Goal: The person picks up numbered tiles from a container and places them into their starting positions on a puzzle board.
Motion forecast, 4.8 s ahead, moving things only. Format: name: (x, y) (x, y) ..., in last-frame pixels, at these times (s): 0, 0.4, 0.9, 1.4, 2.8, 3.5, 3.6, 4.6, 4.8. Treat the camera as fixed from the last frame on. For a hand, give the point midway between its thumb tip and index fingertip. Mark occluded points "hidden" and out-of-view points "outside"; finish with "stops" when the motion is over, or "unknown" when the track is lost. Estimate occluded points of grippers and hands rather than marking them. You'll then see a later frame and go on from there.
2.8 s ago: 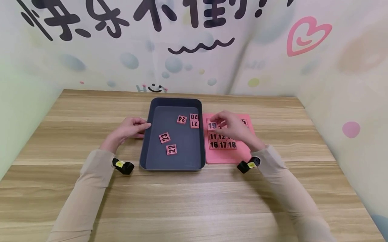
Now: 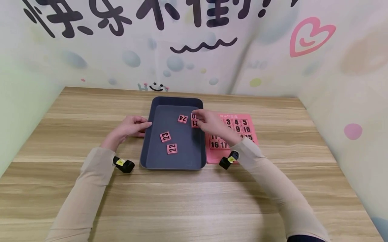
pink number tile 20: (195, 116) (192, 119) (188, 123) (184, 127) (183, 126) (213, 125) (220, 126) (241, 140) (241, 142)
pink number tile 21: (195, 124) (195, 126) (194, 130) (194, 133) hidden (195, 132) stops
right hand: (194, 116) (188, 115) (183, 120) (182, 119) (181, 126) (211, 127) (217, 128) (238, 142) (238, 142)

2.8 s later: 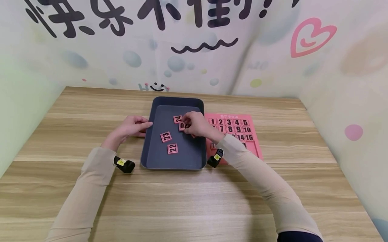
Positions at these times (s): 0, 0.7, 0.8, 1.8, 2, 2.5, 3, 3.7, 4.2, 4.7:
pink number tile 20: (184, 126) (214, 125) (220, 127) (241, 140) (241, 142) (242, 142) (242, 144) (252, 144) stops
right hand: (182, 126) (211, 127) (218, 128) (239, 142) (238, 142) (242, 146) (240, 145) (252, 146) (251, 146) (242, 135)

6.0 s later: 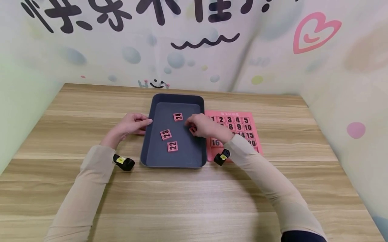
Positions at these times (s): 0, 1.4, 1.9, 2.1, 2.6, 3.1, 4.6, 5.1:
pink number tile 21: (194, 130) (222, 131) (224, 138) (225, 138) (226, 140) (225, 140) (222, 149) (217, 151)
right hand: (189, 129) (214, 131) (218, 138) (218, 139) (223, 140) (225, 143) (222, 150) (217, 152)

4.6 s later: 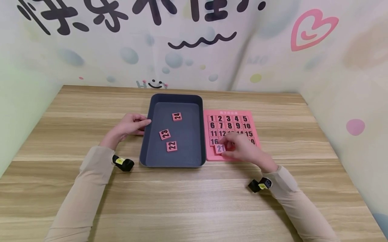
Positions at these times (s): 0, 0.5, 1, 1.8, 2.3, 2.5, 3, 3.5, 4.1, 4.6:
pink number tile 22: (172, 146) (172, 146) (172, 146) (172, 146) (172, 146) (172, 146) (171, 146) (174, 142) (202, 136) (219, 136)
right hand: (221, 150) (216, 151) (214, 151) (184, 127) (173, 138) (173, 142) (174, 147) (177, 143) (204, 139) (221, 140)

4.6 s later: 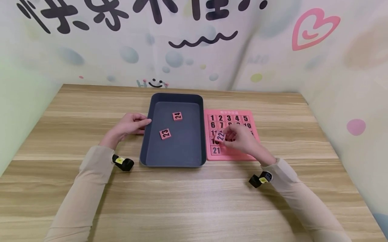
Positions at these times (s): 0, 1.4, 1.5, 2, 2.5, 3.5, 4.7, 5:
pink number tile 22: (220, 136) (227, 145) (228, 147) (226, 150) stops
right hand: (222, 140) (227, 147) (228, 149) (228, 151) (227, 151) (192, 125) (164, 131) (166, 133)

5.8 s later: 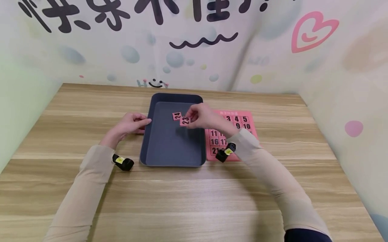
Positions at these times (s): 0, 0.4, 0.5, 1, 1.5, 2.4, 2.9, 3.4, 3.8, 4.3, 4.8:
pink number tile 23: (185, 122) (214, 129) (218, 132) (226, 141) (227, 142) (229, 143) (237, 150) (235, 151) stops
right hand: (187, 124) (214, 133) (219, 135) (227, 143) (227, 143) (230, 144) (240, 152) (237, 152) (235, 145) (194, 116) (179, 112)

